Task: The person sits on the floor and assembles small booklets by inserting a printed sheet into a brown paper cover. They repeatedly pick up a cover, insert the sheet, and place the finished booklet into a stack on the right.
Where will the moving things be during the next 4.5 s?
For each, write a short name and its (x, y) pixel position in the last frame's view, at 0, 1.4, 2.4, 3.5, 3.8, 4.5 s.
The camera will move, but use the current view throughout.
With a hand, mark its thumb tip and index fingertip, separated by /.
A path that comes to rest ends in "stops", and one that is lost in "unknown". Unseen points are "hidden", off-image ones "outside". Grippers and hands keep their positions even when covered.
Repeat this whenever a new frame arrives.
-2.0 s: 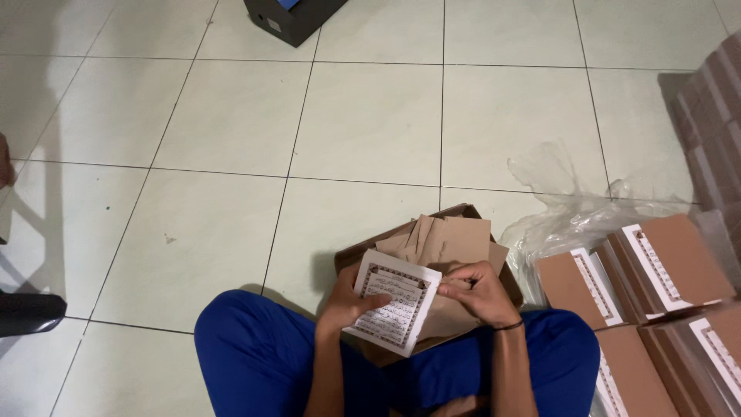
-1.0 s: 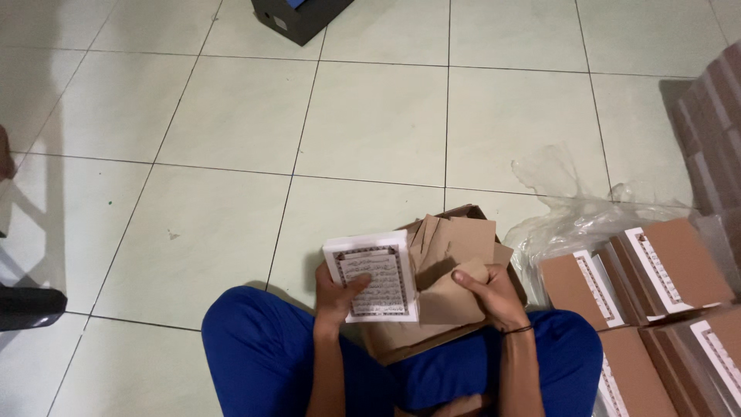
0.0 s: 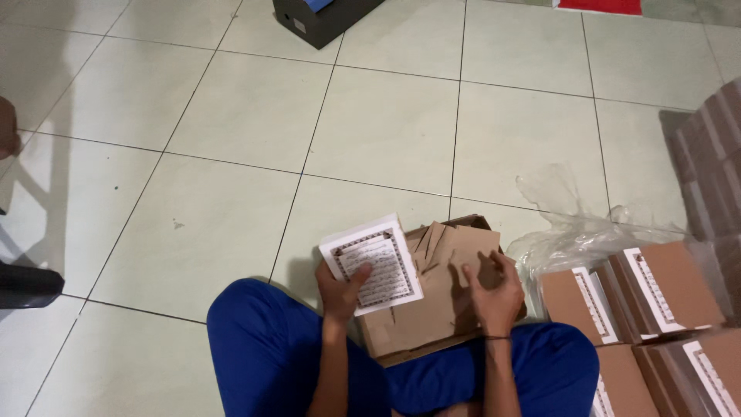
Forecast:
white printed booklet with ornate border: (372, 265) (390, 268) (421, 282) (414, 287) (412, 293) (407, 291)
torn brown paper cover sheet: hidden hidden (440, 274) (457, 291) (462, 302) (458, 301)
left hand: (368, 275)/(355, 260) (390, 283)/(368, 268) (397, 277)/(402, 266) (406, 277)/(402, 262) (412, 280)/(403, 277) (410, 282)/(399, 277)
right hand: (460, 275)/(488, 261) (451, 285)/(481, 262) (454, 307)/(456, 282) (453, 297)/(451, 286) (467, 276)/(458, 285) (469, 273)/(461, 284)

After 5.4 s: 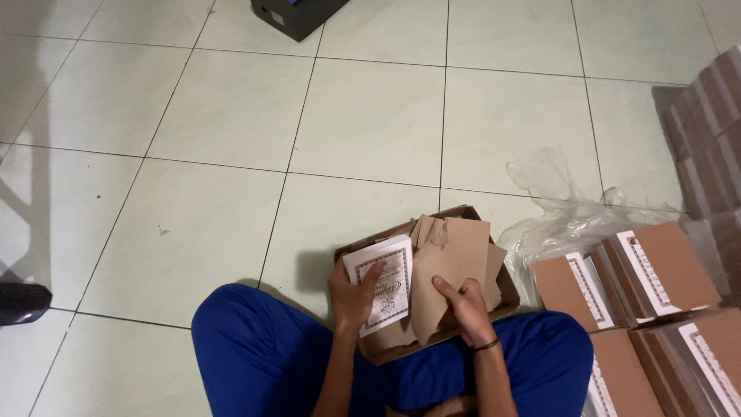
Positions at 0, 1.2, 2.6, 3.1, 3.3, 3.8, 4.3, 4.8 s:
white printed booklet with ornate border: (380, 284) (380, 283) (370, 277) (363, 274) (363, 273) (361, 270) (352, 265) (440, 314)
torn brown paper cover sheet: (438, 287) (443, 278) (442, 262) (433, 250) (438, 250) (445, 247) (455, 251) (455, 251)
left hand: (380, 270)/(371, 268) (384, 269)/(371, 271) (366, 263)/(354, 267) (354, 263)/(345, 264) (354, 262)/(344, 262) (348, 262)/(339, 261) (339, 264)/(328, 264) (445, 339)/(461, 337)
right hand: (436, 285)/(455, 301) (439, 266)/(435, 279) (441, 273)/(436, 283) (428, 285)/(433, 294) (430, 282)/(429, 277) (435, 279)/(435, 271) (446, 284)/(453, 297) (492, 288)/(455, 289)

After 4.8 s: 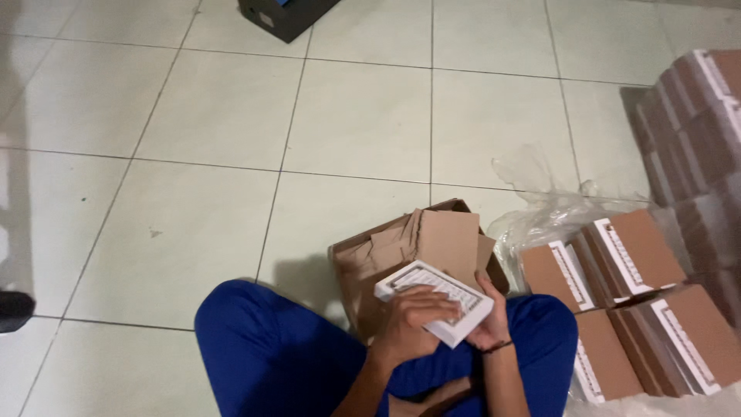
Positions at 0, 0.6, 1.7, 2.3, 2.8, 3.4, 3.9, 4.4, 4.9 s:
white printed booklet with ornate border: (435, 301) (433, 287) hidden outside outside hidden hidden hidden hidden
printed booklet with brown paper cover: (556, 276) (556, 276) (556, 276) (548, 272) (556, 275) (563, 259) (474, 231) (397, 248) (395, 263)
left hand: (442, 323)/(458, 320) (421, 313)/(401, 303) outside (517, 278)/(519, 280) (492, 275)/(494, 285) (439, 279)/(445, 287) (478, 331)/(458, 261) (391, 263)/(377, 240) (404, 256)/(401, 247)
right hand: (482, 277)/(447, 280) (450, 319)/(424, 304) unknown

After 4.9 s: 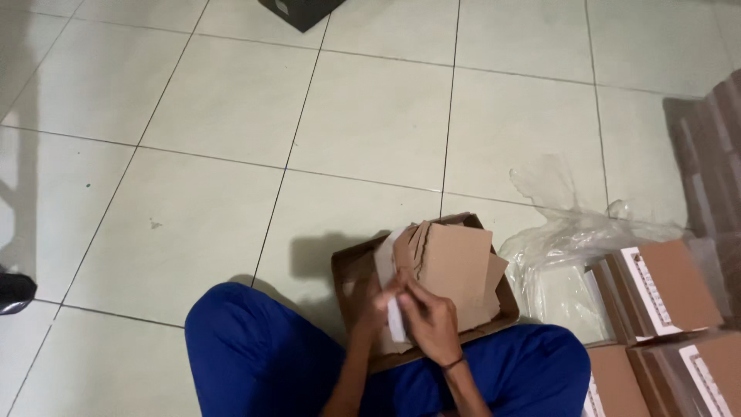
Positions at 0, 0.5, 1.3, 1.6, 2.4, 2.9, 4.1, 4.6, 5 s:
printed booklet with brown paper cover: (396, 281) (406, 286) (395, 293) (393, 294) (393, 295) (391, 294) (381, 288) (382, 289) (390, 282)
left hand: (405, 279)/(403, 266) (398, 277)/(394, 275) (394, 285)/(386, 272) (395, 284)/(385, 274) (395, 284)/(384, 271) (394, 284)/(382, 272) (382, 279)/(369, 266) (382, 278)/(368, 266) (396, 291)/(382, 274)
right hand: (406, 302)/(412, 306) (431, 298)/(437, 269) (454, 280)/(445, 286) (452, 279)/(444, 285) (435, 290)/(439, 292) (445, 279)/(441, 281) (437, 288)/(440, 305) (437, 284)/(436, 297) (447, 280)/(452, 299)

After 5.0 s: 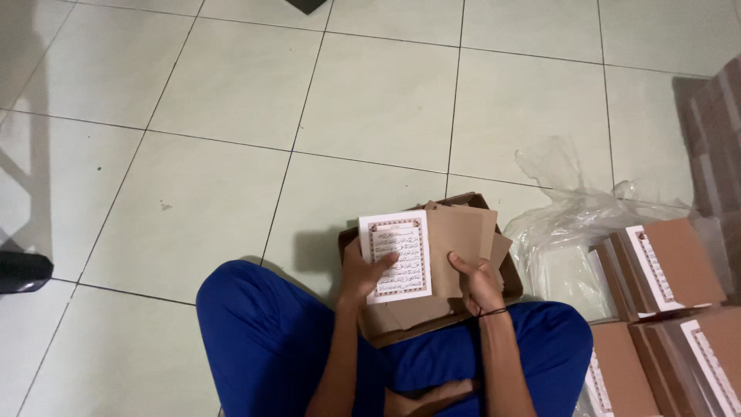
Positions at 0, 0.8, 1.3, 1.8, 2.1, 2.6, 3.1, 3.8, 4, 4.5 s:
printed booklet with brown paper cover: (396, 256) (387, 244) (386, 246) (399, 254) (396, 254) (392, 256) (384, 241) (389, 243) stops
left hand: (402, 264)/(389, 249) (393, 247)/(377, 238) (390, 252)/(376, 236) (404, 260)/(393, 241) (401, 261)/(389, 243) (398, 261)/(385, 245) (388, 246)/(372, 238) (391, 251)/(379, 239) (397, 253)/(382, 237) (400, 256)/(387, 241)
right hand: (452, 255)/(457, 274) (446, 247)/(442, 254) (449, 256)/(447, 253) (449, 263)/(450, 269) (446, 256)/(445, 258) (449, 259)/(450, 258) (443, 257)/(452, 270) (455, 249)/(458, 243) (460, 251)/(458, 247) (454, 248)/(466, 240)

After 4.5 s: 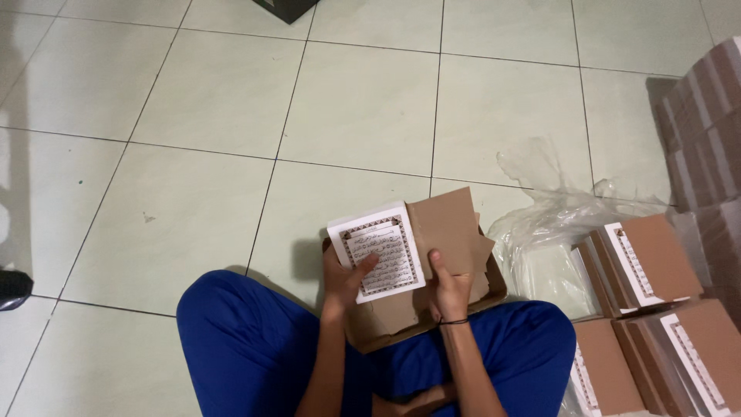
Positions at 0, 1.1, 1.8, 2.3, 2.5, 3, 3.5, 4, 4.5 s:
printed booklet with brown paper cover: (377, 251) (406, 266) (416, 269) (404, 250) (403, 250) (370, 252) (385, 260) stops
left hand: (382, 261)/(370, 247) (407, 286)/(395, 266) (400, 281)/(412, 289) (381, 260)/(390, 259) (363, 253)/(377, 245) (366, 250)/(349, 244) (379, 258)/(373, 265) (382, 256)/(376, 259) (380, 255)/(374, 258)
right hand: (436, 252)/(448, 244) (468, 249)/(465, 240) (478, 264)/(436, 249) (433, 287)/(436, 252) (432, 290)/(432, 257) (415, 263)/(431, 242) (386, 282)/(410, 245) (438, 268)/(444, 280) (417, 269)/(455, 237)

